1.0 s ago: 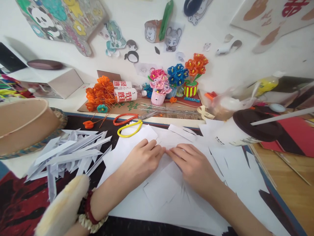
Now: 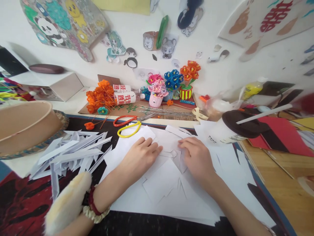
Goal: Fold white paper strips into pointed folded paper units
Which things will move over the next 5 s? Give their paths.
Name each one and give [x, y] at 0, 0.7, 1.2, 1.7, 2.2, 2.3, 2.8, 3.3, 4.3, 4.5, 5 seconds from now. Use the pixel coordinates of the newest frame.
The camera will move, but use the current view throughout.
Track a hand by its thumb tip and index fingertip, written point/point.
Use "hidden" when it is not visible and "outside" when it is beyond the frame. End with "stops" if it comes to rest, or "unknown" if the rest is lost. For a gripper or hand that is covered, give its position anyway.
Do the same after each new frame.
white folded paper strip: [167, 153] [164, 154] [161, 156] [165, 149] [163, 151] [164, 150] [168, 144] [168, 146] [164, 150] [165, 154] [165, 165]
left hand: [154, 154]/[160, 149] [159, 156]/[161, 155] [155, 152]/[157, 155] [155, 155]/[156, 158] [154, 158]/[152, 159] [154, 158]/[152, 159] [160, 150]/[158, 151] [158, 150]/[155, 155] [155, 147]/[153, 151] [162, 156]/[158, 158] [164, 162]/[160, 172]
right hand: [187, 147]/[177, 150] [163, 155]/[165, 155] [166, 153]/[166, 160] [169, 156]/[164, 159] [168, 158]/[169, 159] [167, 159]/[169, 158] [177, 149]/[180, 153] [180, 149]/[181, 157] [171, 157]/[171, 154] [167, 162]/[168, 159] [166, 167]/[167, 165]

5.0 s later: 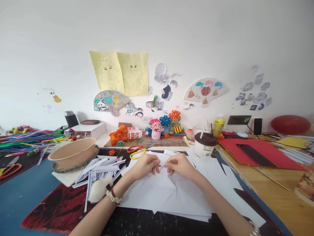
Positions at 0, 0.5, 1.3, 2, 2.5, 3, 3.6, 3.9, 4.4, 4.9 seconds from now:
white creased paper strip: hidden [176, 177] [162, 162] [152, 152] [157, 153] [162, 150] [155, 165] [156, 166] [155, 168] [154, 170]
left hand: [161, 162]/[160, 171] [106, 156]/[110, 150] [160, 156]/[157, 165] [151, 148]/[153, 150] [154, 152]/[155, 153] [159, 157]/[162, 155] [155, 151]/[156, 155] [156, 151]/[155, 154] [157, 153]/[155, 157] [156, 152]/[155, 157]
right hand: [163, 164]/[165, 170] [167, 165]/[168, 170] [165, 159]/[168, 166] [153, 153]/[152, 154] [155, 154]/[156, 158] [160, 148]/[158, 156] [154, 154]/[156, 164] [155, 154]/[159, 163] [157, 154]/[162, 167] [157, 154]/[163, 167]

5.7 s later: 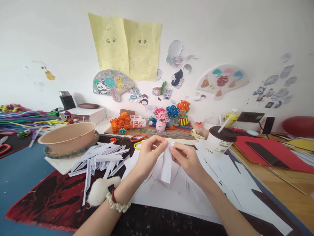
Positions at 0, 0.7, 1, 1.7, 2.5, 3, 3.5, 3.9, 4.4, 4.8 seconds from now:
white creased paper strip: [167, 164] [172, 167] [176, 170] [175, 163] [184, 148] [170, 167] [183, 152] [184, 146] [172, 148] [173, 158]
left hand: [168, 142]/[166, 146] [167, 142]/[164, 150] [169, 143]/[165, 154] [176, 148]/[169, 163] [181, 155]/[176, 171] [169, 144]/[165, 156] [179, 157]/[175, 168] [172, 150]/[169, 162] [173, 154]/[172, 149] [170, 150]/[174, 149]
right hand: [170, 148]/[175, 160] [170, 148]/[180, 159] [172, 149]/[182, 160] [176, 143]/[184, 157] [189, 134]/[198, 149] [170, 148]/[179, 159] [183, 138]/[191, 150] [187, 136]/[193, 148] [172, 143]/[168, 144] [176, 141]/[174, 150]

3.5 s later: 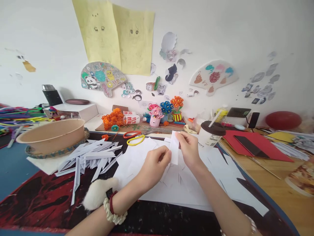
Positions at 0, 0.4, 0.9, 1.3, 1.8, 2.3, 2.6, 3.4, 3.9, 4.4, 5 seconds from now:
white creased paper strip: [175, 147] [176, 141] [164, 144] [165, 153] [161, 161] [162, 159] [165, 158] [167, 159] [167, 160] [165, 162] [166, 166]
left hand: [171, 152]/[166, 163] [164, 145]/[161, 157] [165, 149]/[164, 145] [162, 146]/[166, 145] [161, 142]/[158, 148] [158, 140]/[161, 141] [157, 145]/[165, 142] [165, 142]/[164, 149] [164, 142]/[163, 152] [164, 143]/[163, 146] [163, 146]/[161, 150]
right hand: [175, 133]/[182, 145] [179, 131]/[184, 143] [164, 138]/[160, 140] [168, 137]/[166, 145] [164, 144]/[163, 151] [165, 141]/[163, 148] [168, 139]/[166, 146] [167, 141]/[165, 146] [166, 143]/[166, 147] [163, 146]/[165, 153] [161, 150]/[165, 157]

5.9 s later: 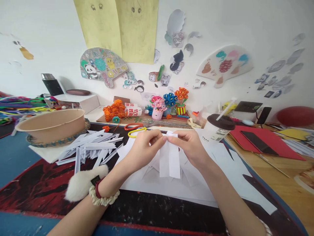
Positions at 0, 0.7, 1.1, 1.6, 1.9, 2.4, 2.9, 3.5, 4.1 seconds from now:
white creased paper strip: [170, 159] [175, 164] [173, 162] [175, 164] [167, 124] [175, 124] [173, 123] [167, 123] [167, 120]
left hand: [166, 137]/[157, 148] [167, 137]/[163, 147] [165, 136]/[156, 147] [167, 136]/[163, 144] [153, 122]/[151, 129] [170, 138]/[166, 143] [160, 136]/[165, 126] [167, 137]/[164, 133] [167, 134]/[164, 139]
right hand: [168, 138]/[170, 144] [166, 141]/[166, 147] [166, 140]/[168, 144] [166, 140]/[165, 147] [193, 117]/[173, 121] [173, 129]/[172, 135] [174, 130]/[175, 137] [171, 133]/[171, 139] [169, 133]/[167, 137]

